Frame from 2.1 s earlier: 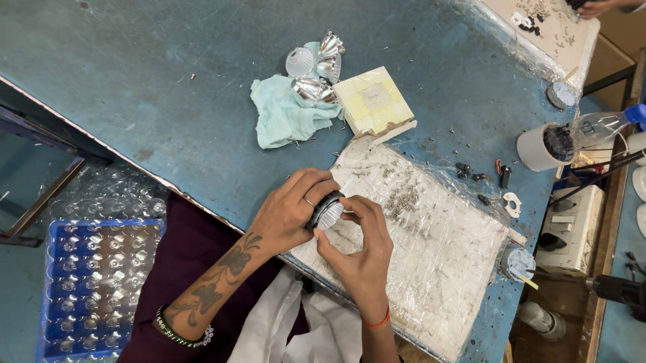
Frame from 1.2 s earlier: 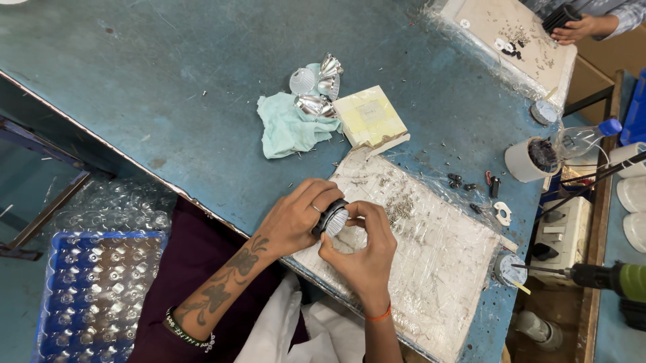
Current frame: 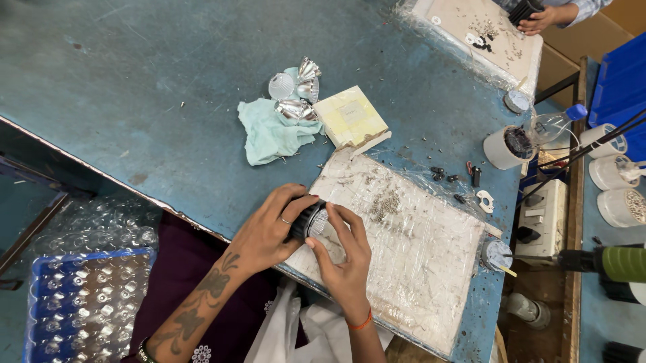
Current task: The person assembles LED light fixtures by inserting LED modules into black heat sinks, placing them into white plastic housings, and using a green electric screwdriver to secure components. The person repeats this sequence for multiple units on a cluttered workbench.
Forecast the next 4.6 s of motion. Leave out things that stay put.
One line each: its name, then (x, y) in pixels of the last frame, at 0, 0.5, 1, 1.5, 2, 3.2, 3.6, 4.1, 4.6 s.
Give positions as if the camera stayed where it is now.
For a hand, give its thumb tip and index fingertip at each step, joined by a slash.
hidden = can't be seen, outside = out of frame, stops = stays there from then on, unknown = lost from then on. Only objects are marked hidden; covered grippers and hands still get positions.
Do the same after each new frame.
black heat sink with LED reflector: (309, 221) (306, 220) (304, 218) (304, 218) (300, 223) (286, 213) stops
left hand: (299, 237)/(313, 196) (304, 236)/(312, 196) (305, 238)/(314, 198) (305, 236)/(314, 198) (303, 239)/(314, 198) (296, 235)/(298, 189) stops
right hand: (307, 240)/(328, 205) (303, 240)/(325, 204) (306, 239)/(324, 207) (311, 236)/(324, 205) (295, 241)/(317, 206) (280, 233)/(302, 195) (288, 228)/(300, 194) (283, 240)/(299, 197) (289, 235)/(300, 196)

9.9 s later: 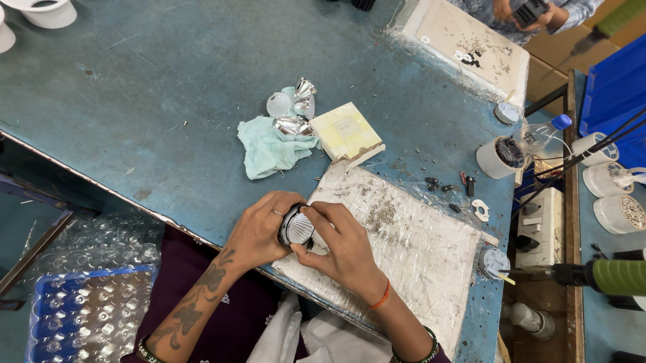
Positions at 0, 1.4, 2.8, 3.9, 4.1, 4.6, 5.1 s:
black heat sink with LED reflector: (296, 227) (301, 234) (304, 222) (326, 218) stops
left hand: (300, 236)/(300, 200) (296, 242)/(306, 204) (322, 257)/(307, 197) (314, 221)/(317, 188) (314, 218)/(317, 189) stops
right hand: (296, 246)/(306, 209) (298, 251)/(313, 214) (336, 218)/(339, 197) (337, 212)/(325, 192) (335, 210)/(324, 192) (326, 233)/(325, 190) (325, 234)/(326, 190)

